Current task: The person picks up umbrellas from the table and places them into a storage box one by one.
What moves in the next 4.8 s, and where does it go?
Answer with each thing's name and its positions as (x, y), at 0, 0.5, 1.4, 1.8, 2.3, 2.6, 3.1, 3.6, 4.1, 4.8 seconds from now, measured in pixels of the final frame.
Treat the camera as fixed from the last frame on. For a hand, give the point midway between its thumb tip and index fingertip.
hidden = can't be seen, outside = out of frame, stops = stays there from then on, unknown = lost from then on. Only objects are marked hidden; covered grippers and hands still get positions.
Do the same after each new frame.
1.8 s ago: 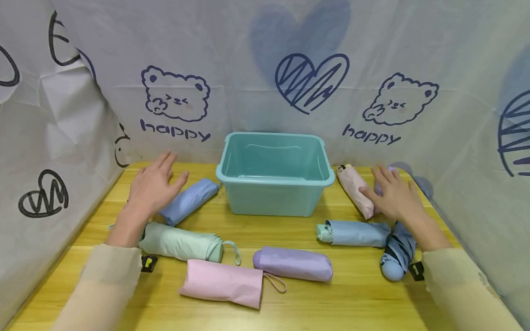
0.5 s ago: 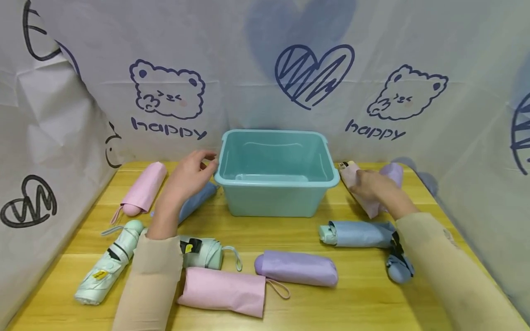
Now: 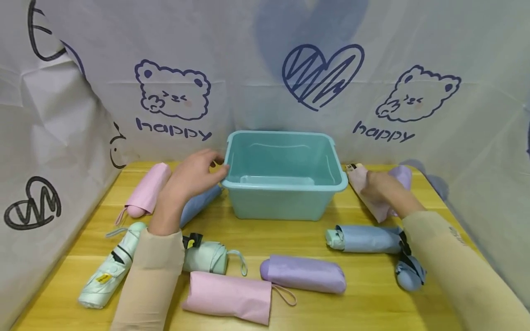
pale pink folded umbrella with cream handle: (366, 191) (366, 191) (368, 188) (366, 180) (365, 169) (361, 159) (342, 142) (315, 142) (298, 153) (272, 171)
right hand: (360, 185) (359, 187) (357, 180) (356, 170) (358, 157) (356, 149) (338, 137) (309, 140) (289, 153) (262, 168)

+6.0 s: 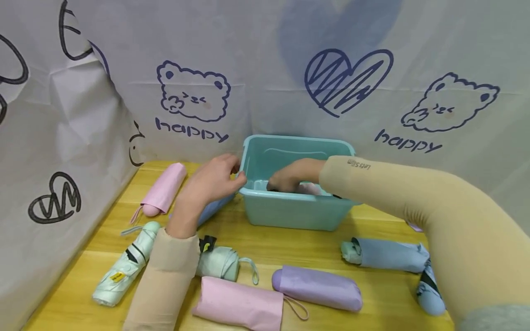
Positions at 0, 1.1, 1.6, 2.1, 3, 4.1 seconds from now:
right hand: (276, 198) (272, 204) (273, 201) (281, 191) (294, 167) (346, 147)

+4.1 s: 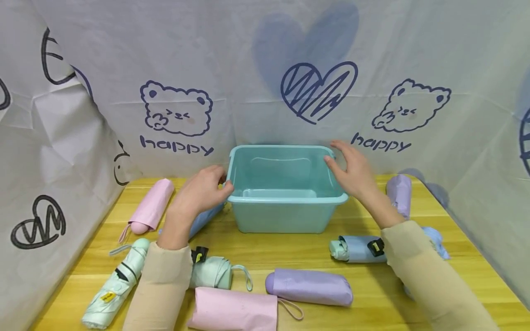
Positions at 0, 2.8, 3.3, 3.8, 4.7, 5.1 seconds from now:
lavender folded umbrella: (399, 197) hidden (387, 178) (379, 163) (356, 148) (336, 145)

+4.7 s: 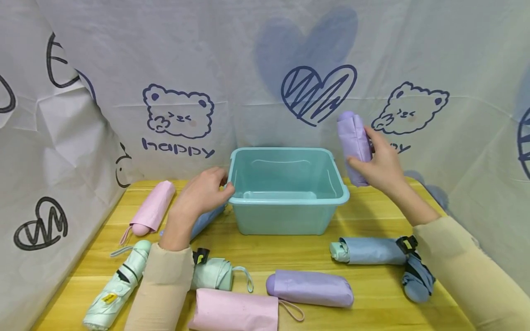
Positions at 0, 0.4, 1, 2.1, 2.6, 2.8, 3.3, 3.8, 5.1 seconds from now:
lavender folded umbrella: (355, 149) (336, 146) (311, 151) (282, 171) (272, 178) (271, 183) (272, 190) (271, 195) (272, 196)
right hand: (350, 144) (333, 144) (309, 153) (273, 171) (261, 178) (260, 183) (261, 192) (263, 196) (259, 192)

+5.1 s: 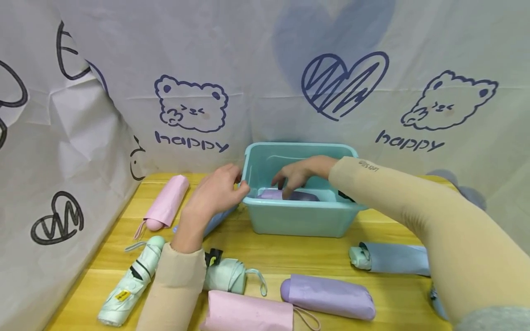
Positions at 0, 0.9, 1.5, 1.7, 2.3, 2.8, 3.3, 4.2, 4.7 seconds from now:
right hand: (274, 190) (268, 166) (271, 149) (275, 144) (291, 153) (289, 190) (288, 227) (295, 276) (304, 286)

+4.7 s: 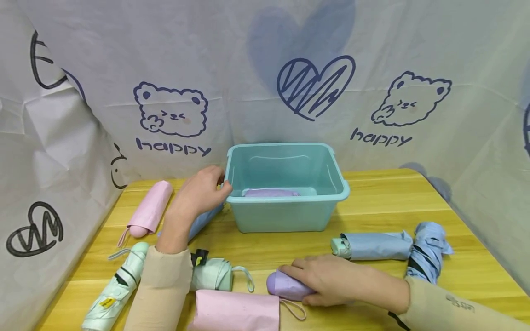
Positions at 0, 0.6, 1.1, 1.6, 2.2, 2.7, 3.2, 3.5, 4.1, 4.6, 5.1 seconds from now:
lavender folded umbrella: (310, 287) (305, 284) (298, 272) (291, 261) (283, 237) (281, 215) (290, 194) (292, 186) (282, 178) (280, 173) (279, 173)
right hand: (289, 279) (285, 273) (279, 263) (275, 252) (272, 229) (273, 208) (282, 190) (284, 184) (271, 177) (265, 173) (260, 170)

